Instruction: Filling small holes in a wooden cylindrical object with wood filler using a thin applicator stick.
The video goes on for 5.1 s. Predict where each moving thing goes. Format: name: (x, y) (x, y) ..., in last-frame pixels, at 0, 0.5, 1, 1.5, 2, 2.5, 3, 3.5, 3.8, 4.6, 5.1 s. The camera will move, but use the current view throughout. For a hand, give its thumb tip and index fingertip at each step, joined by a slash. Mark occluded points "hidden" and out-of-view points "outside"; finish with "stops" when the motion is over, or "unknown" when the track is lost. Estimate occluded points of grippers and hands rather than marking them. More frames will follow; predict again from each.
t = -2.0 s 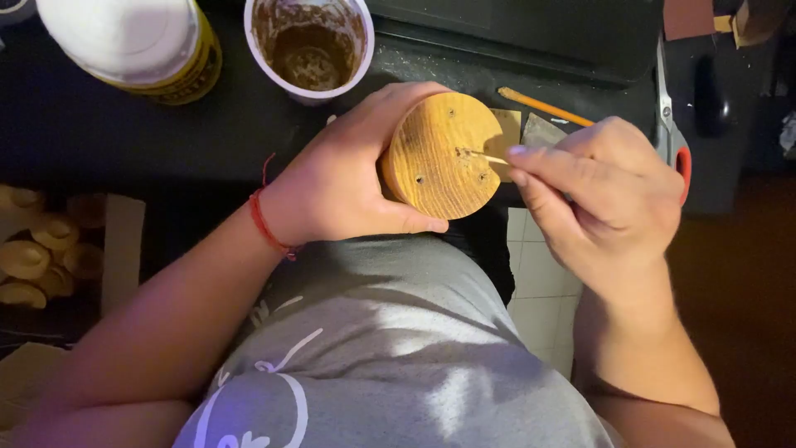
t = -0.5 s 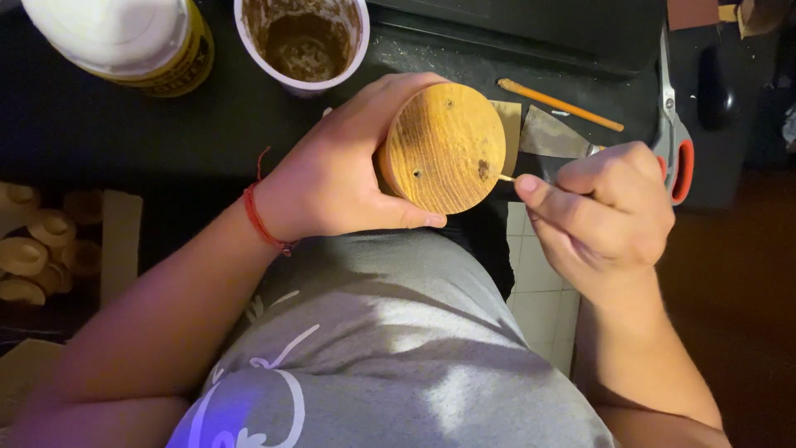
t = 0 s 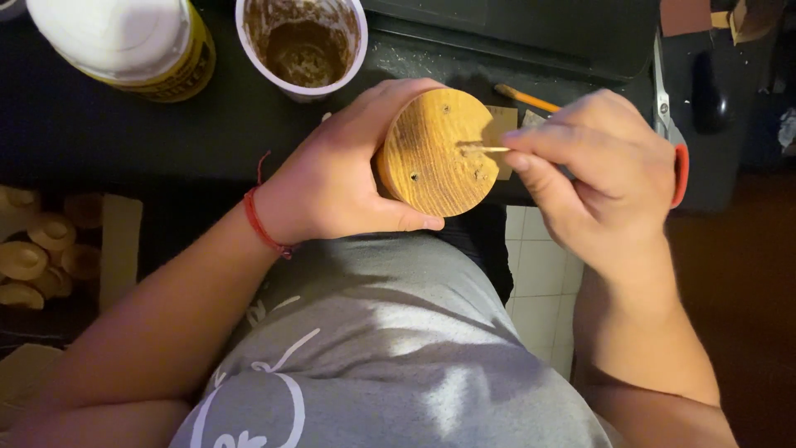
cotton swab applicator stick: (500, 149) (514, 106) (540, 195) (525, 176) (519, 173) (530, 172) (520, 179) (525, 181) (531, 175) (501, 203) (528, 198)
right hand: (512, 150)/(508, 143) (522, 104)/(519, 112) (547, 202)/(534, 196) (522, 171)/(513, 174) (511, 165)/(504, 171) (521, 164)/(526, 167) (504, 172)/(512, 171) (511, 173)/(517, 172) (515, 167)/(539, 176) (484, 191)/(500, 218) (521, 189)/(528, 199)

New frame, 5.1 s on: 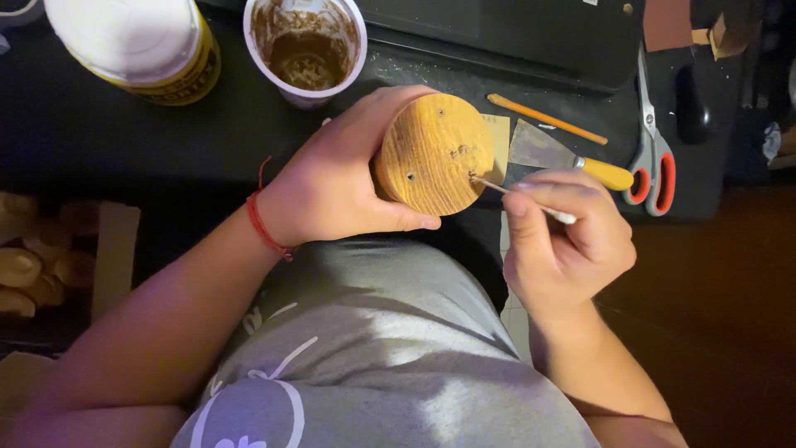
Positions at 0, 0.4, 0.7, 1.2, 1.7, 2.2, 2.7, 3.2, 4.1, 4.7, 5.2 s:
cotton swab applicator stick: (520, 198) (503, 208) (500, 209) (488, 201) (495, 202) (502, 201) (509, 188) (505, 183) (488, 200) (502, 188) (525, 182)
right hand: (513, 189)/(520, 199) (502, 215)/(506, 209) (498, 208)/(503, 210) (499, 200)/(492, 229) (509, 200)/(502, 240) (497, 192)/(513, 222) (513, 188)/(517, 182) (519, 188)/(519, 196) (498, 208)/(502, 219) (514, 194)/(522, 210) (538, 190)/(538, 185)

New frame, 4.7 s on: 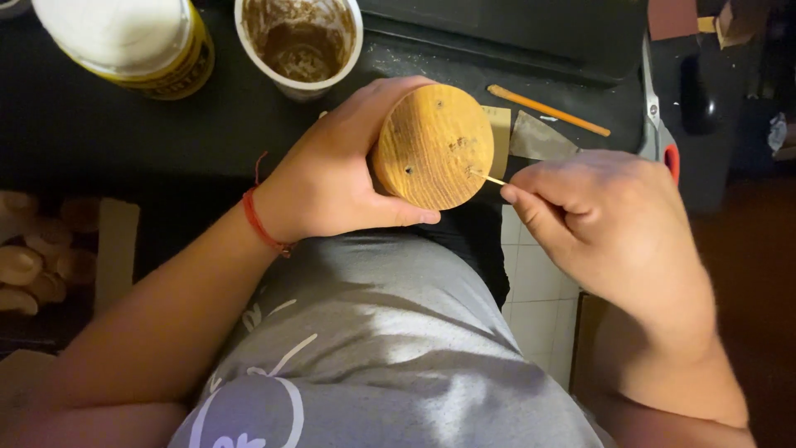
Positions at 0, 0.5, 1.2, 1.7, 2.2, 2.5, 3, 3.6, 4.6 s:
cotton swab applicator stick: (500, 182) (523, 175) (504, 171) (508, 164) (521, 160) (512, 161) (515, 161) (536, 152) (520, 173)
right hand: (512, 188)/(521, 204) (536, 183)/(536, 178) (517, 169)/(552, 187) (485, 158)/(499, 164) (514, 146)/(521, 159) (500, 152)/(506, 166) (505, 150)/(509, 168) (519, 142)/(527, 158) (512, 164)/(509, 169)

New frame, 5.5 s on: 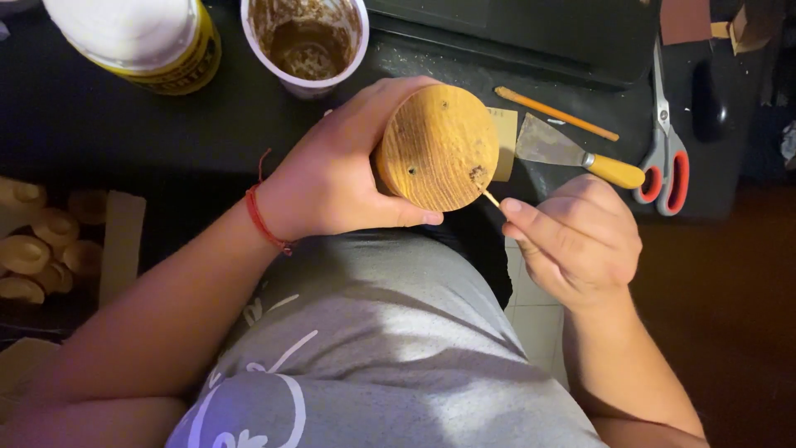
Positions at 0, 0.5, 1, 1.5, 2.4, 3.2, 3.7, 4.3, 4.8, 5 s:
cotton swab applicator stick: (496, 203) (505, 205) (542, 193) (450, 195) (440, 201) (428, 173) (434, 168) (454, 175) (458, 164) (460, 181)
right hand: (503, 223)/(507, 206) (505, 212)/(505, 197) (544, 197)/(542, 180) (457, 207)/(457, 190) (451, 217)/(453, 202) (403, 175)/(427, 184) (415, 141)/(476, 201) (443, 152)/(473, 198) (448, 140)/(476, 189) (446, 158)/(485, 212)

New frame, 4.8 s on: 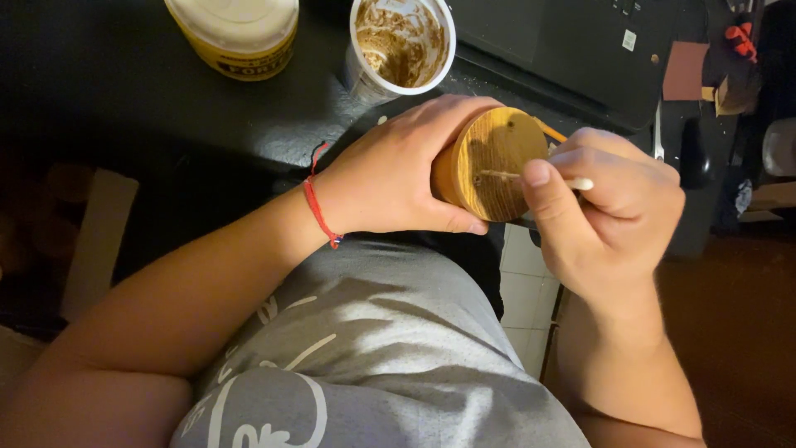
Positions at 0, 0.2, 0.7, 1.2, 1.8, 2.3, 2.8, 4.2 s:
cotton swab applicator stick: (532, 178) (533, 193) (532, 188) (525, 186) (529, 186) (515, 182) (510, 184) (593, 209)
right hand: (532, 155)/(542, 202) (529, 170)/(548, 223) (534, 164)/(550, 215) (520, 164)/(536, 211) (526, 162)/(543, 214) (504, 160)/(531, 211) (496, 165)/(543, 218) (592, 205)/(592, 207)

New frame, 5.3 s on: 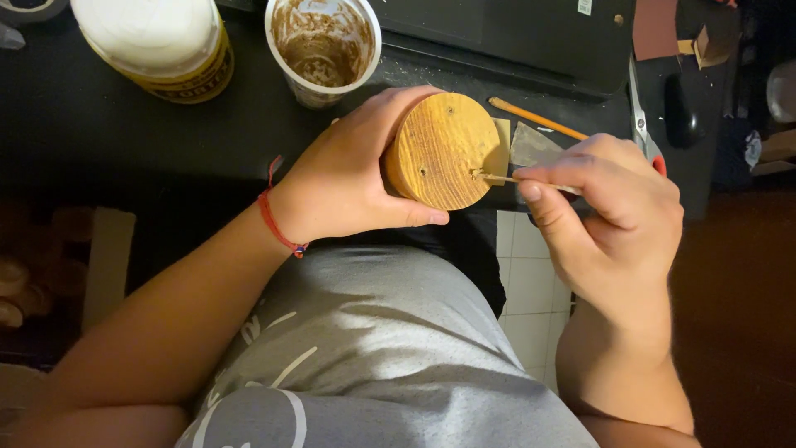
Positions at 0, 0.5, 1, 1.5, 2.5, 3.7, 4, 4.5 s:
cotton swab applicator stick: (525, 182) (539, 174) (523, 177) (535, 171) (454, 176) (488, 165) (465, 169) (460, 170)
right hand: (525, 177)/(526, 182) (542, 165)/(539, 174) (523, 171)/(524, 178) (538, 162)/(533, 166) (470, 178)/(469, 176) (474, 143)/(510, 176) (449, 153)/(483, 182) (446, 155)/(479, 180)

